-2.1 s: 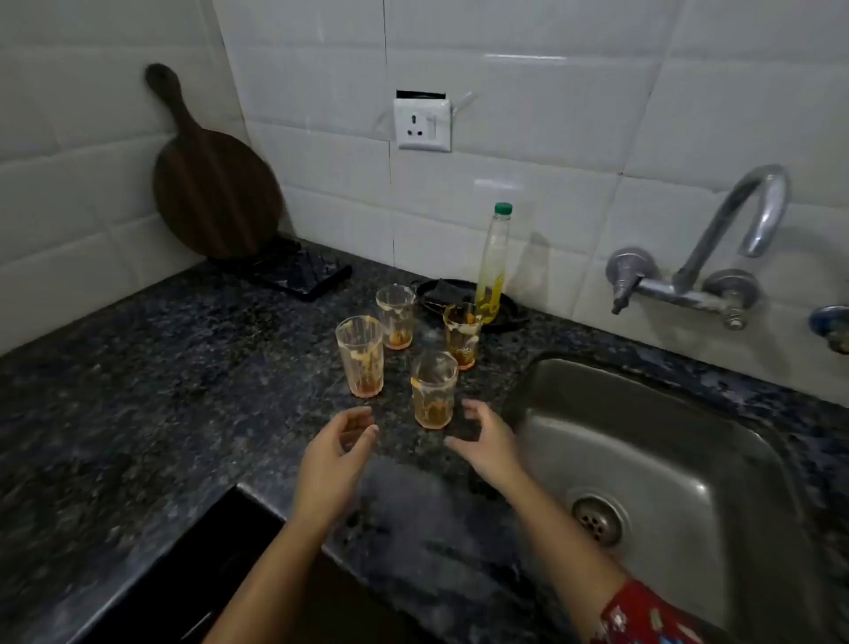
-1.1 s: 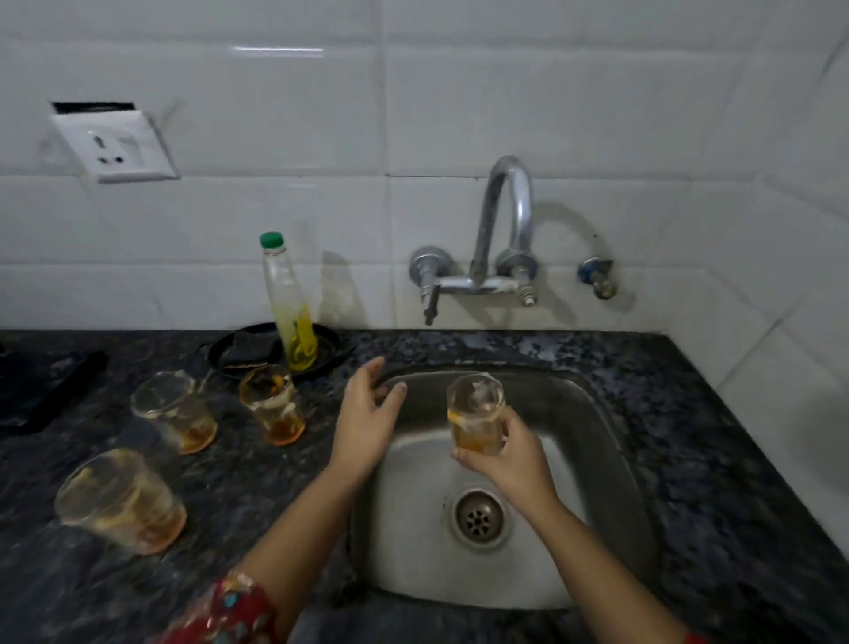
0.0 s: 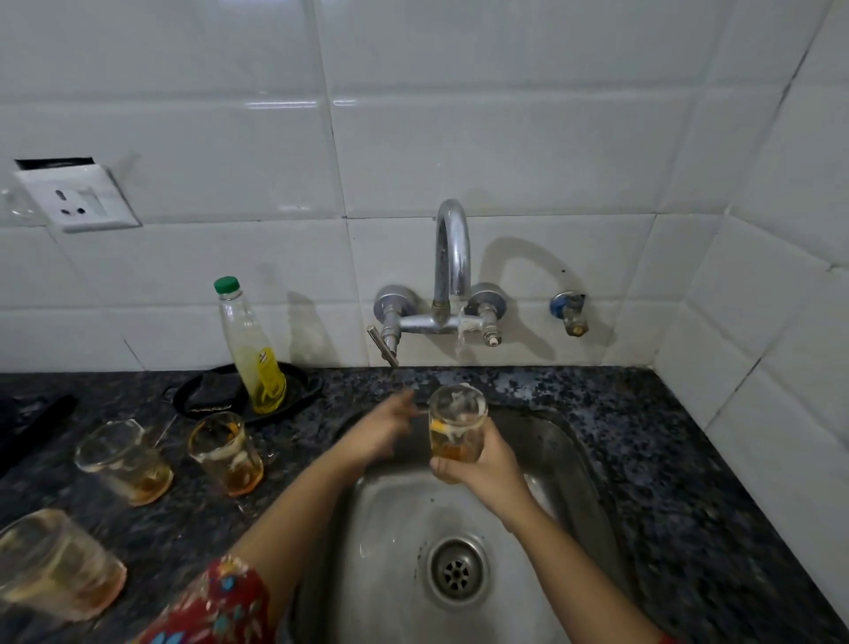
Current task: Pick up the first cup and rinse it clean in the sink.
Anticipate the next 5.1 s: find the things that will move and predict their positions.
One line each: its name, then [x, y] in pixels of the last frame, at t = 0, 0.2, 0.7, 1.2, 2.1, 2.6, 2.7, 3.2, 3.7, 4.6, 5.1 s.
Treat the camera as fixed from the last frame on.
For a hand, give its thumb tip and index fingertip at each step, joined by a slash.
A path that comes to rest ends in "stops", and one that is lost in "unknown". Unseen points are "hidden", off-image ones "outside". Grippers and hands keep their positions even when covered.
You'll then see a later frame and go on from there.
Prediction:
short faceted clear glass: [456, 426] [445, 425] [445, 434] [449, 431] [447, 424] [448, 431] [444, 434] [410, 464] [436, 439] [448, 431] [442, 450]
left hand: [419, 421]/[421, 389] [456, 482]/[451, 425] [447, 470]/[446, 429] [466, 451]/[458, 419] [467, 449]/[462, 412] [467, 442]/[462, 429] [455, 443]/[447, 422] [392, 458]/[407, 417] [455, 456]/[451, 431] [469, 446]/[459, 433] [461, 486]/[465, 439]
right hand: [430, 466]/[453, 422] [429, 438]/[441, 409] [463, 451]/[450, 446] [456, 459]/[459, 460] [471, 440]/[463, 446] [469, 447]/[457, 443] [444, 466]/[432, 459] [449, 475]/[433, 473] [456, 462]/[447, 471] [454, 451]/[436, 458] [446, 459]/[461, 457]

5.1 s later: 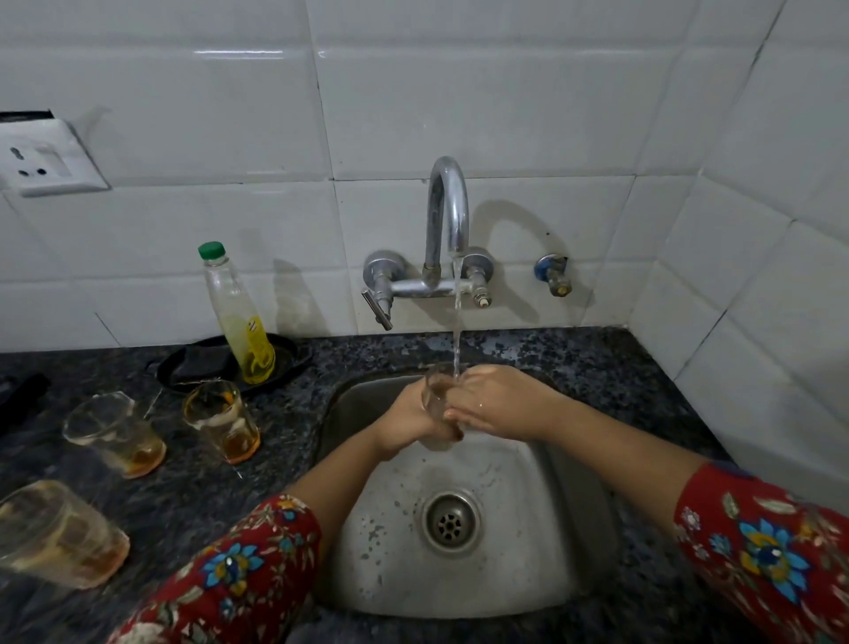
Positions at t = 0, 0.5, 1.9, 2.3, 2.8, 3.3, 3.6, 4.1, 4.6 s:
short faceted clear glass: [440, 405] [423, 428] [437, 399] [433, 400] [441, 388] [438, 400] [436, 373] [429, 358] [429, 352]
left hand: [460, 437]/[462, 394] [404, 429]/[414, 397] [467, 413]/[470, 392] [465, 403]/[466, 387] [469, 398]/[464, 369] [424, 362]/[463, 383] [417, 346]/[468, 349] [444, 327]/[449, 352] [463, 333]/[461, 347]
right hand: [446, 411]/[460, 410] [452, 405]/[436, 419] [451, 348]/[451, 377] [447, 342]/[445, 374] [446, 330]/[446, 360] [438, 362]/[428, 369] [437, 362]/[448, 315] [472, 391]/[461, 327] [435, 406]/[452, 367]

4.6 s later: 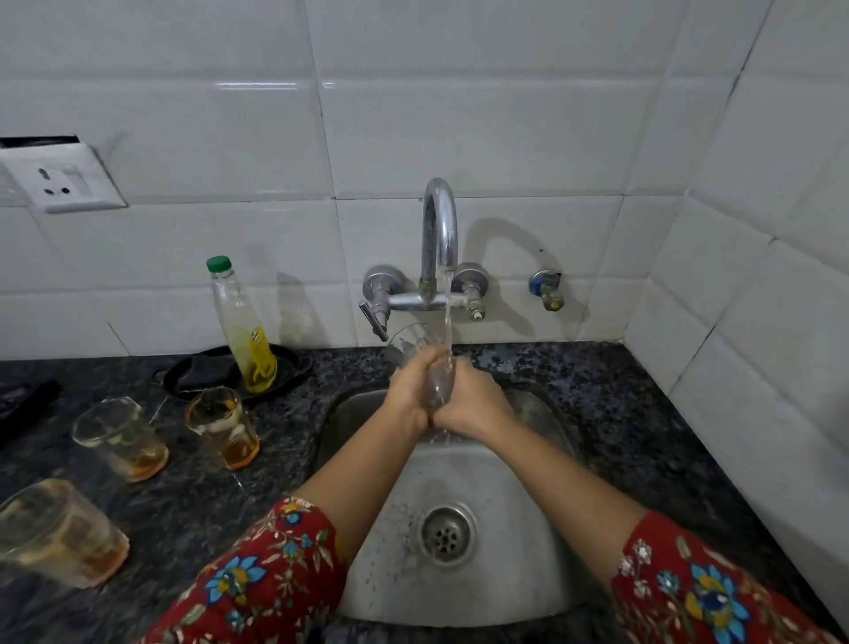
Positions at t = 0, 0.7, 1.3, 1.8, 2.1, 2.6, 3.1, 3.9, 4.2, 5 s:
short faceted clear glass: [422, 363] [447, 398] [437, 392] [457, 402] [457, 421] [433, 413] [453, 413] [469, 411] [485, 400] [280, 349]
left hand: [455, 344]/[455, 359] [442, 344]/[452, 348] [416, 387]/[446, 396] [477, 372]/[462, 375] [475, 379]/[478, 381] [379, 336]/[361, 322] [401, 331]/[358, 298] [430, 390]/[432, 387] [446, 419]/[449, 414] [207, 320]/[216, 310]
right hand: [427, 414]/[444, 378] [432, 415]/[425, 419] [413, 375]/[445, 357] [448, 443]/[470, 405] [437, 444]/[435, 427] [412, 450]/[421, 410] [430, 446]/[455, 402] [467, 420]/[495, 384] [458, 401]/[490, 359] [306, 320]/[297, 340]

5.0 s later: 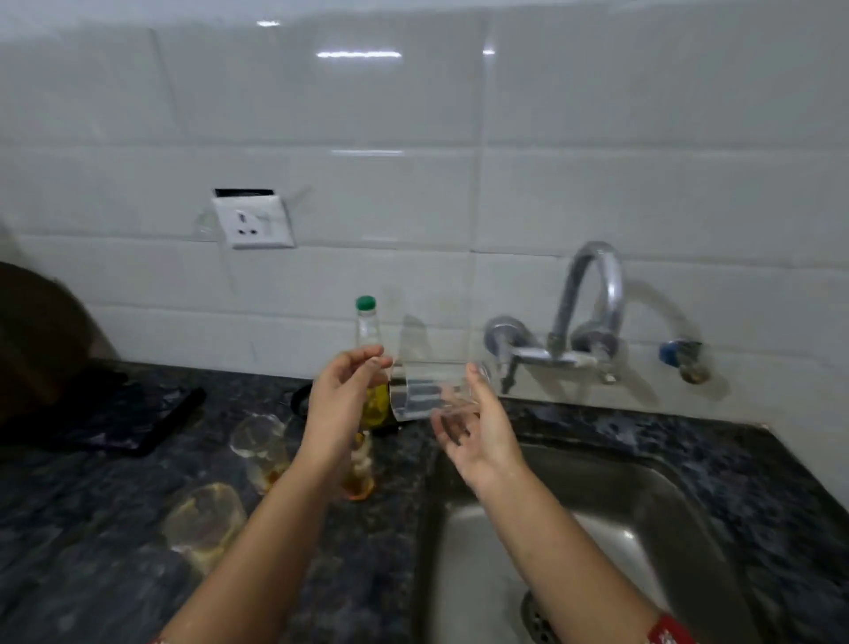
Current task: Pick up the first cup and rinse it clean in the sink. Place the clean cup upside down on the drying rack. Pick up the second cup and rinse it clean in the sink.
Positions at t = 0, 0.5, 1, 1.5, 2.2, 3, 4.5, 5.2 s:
short faceted clear glass: [435, 392] [167, 347] [112, 353] [110, 367] [105, 368] [105, 368] hidden hidden
tall clear glass: [207, 527] [207, 527] [207, 527] [207, 527] [207, 527] [240, 533] [573, 484] [554, 491]
left hand: [377, 357]/[383, 348] [79, 362]/[89, 356] [32, 394]/[39, 389] [37, 401]/[47, 395] [120, 394]/[135, 385] [177, 478]/[189, 468] [510, 364]/[518, 383] [563, 536]/[564, 485]
right hand: [460, 367]/[447, 385] [186, 326]/[183, 351] [103, 346]/[143, 335] [91, 375]/[128, 349] [147, 364]/[134, 368] [205, 572]/[249, 507] [549, 500]/[574, 461] [590, 513]/[563, 510]

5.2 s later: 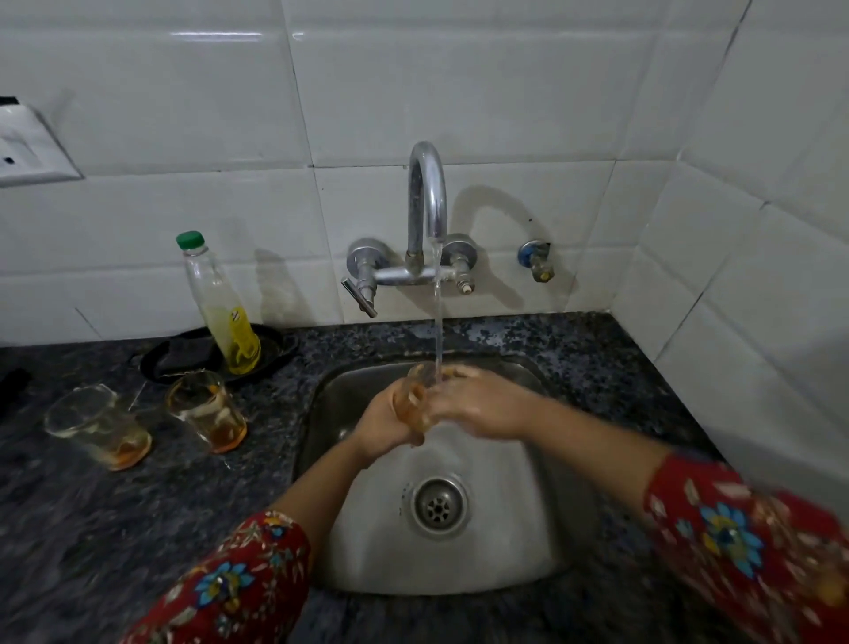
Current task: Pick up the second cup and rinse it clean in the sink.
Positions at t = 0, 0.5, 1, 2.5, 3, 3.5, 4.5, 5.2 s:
tall clear glass: [417, 402] [418, 394] [439, 380] [431, 396] [406, 435] [426, 389] [434, 393] [425, 409]
left hand: [425, 440]/[428, 395] [448, 415]/[436, 373] [452, 397]/[444, 368] [435, 418]/[428, 368] [404, 469]/[409, 420] [445, 407]/[443, 373] [451, 423]/[451, 379] [440, 442]/[429, 371]
right hand: [445, 415]/[424, 417] [440, 402]/[430, 400] [447, 413]/[447, 416] [429, 415]/[418, 400] [433, 456]/[411, 440] [447, 409]/[449, 414] [463, 410]/[457, 416] [414, 368]/[417, 400]

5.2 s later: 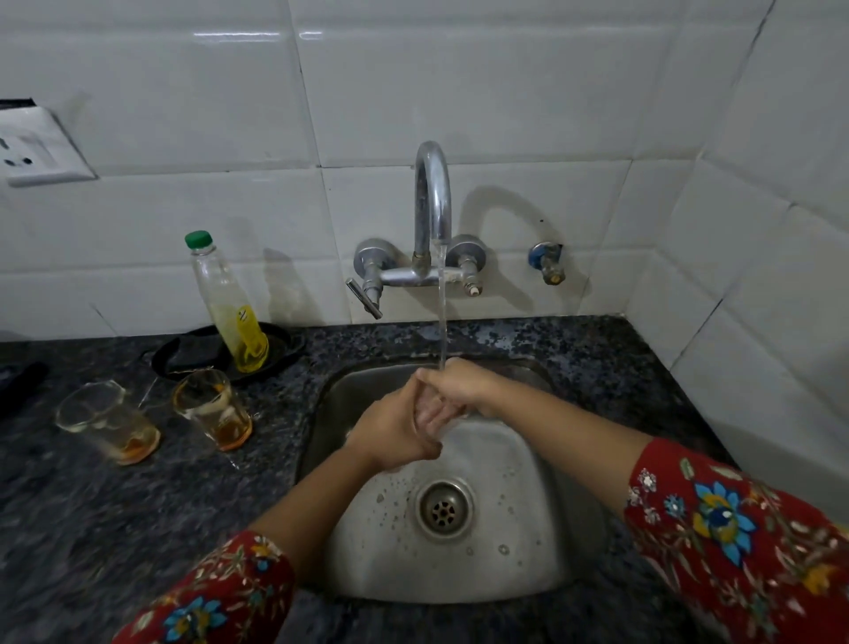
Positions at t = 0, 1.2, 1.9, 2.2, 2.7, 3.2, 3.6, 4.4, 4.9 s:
tall clear glass: [427, 414] [427, 409] [417, 403] [412, 394] [416, 387] [417, 400] [413, 399] [412, 391] [418, 368]
left hand: [443, 447]/[434, 374] [443, 406]/[455, 387] [438, 410]/[448, 387] [447, 391]/[445, 363] [449, 400]/[456, 376] [450, 404]/[460, 385] [450, 400]/[456, 375] [399, 355]/[440, 371] [401, 328]/[437, 354]
right hand: [417, 372]/[420, 404] [455, 362]/[445, 355] [431, 360]/[441, 375] [416, 327]/[425, 351] [444, 342]/[443, 367] [441, 342]/[442, 371] [432, 334]/[435, 368] [430, 366]/[426, 360] [453, 388]/[449, 321]

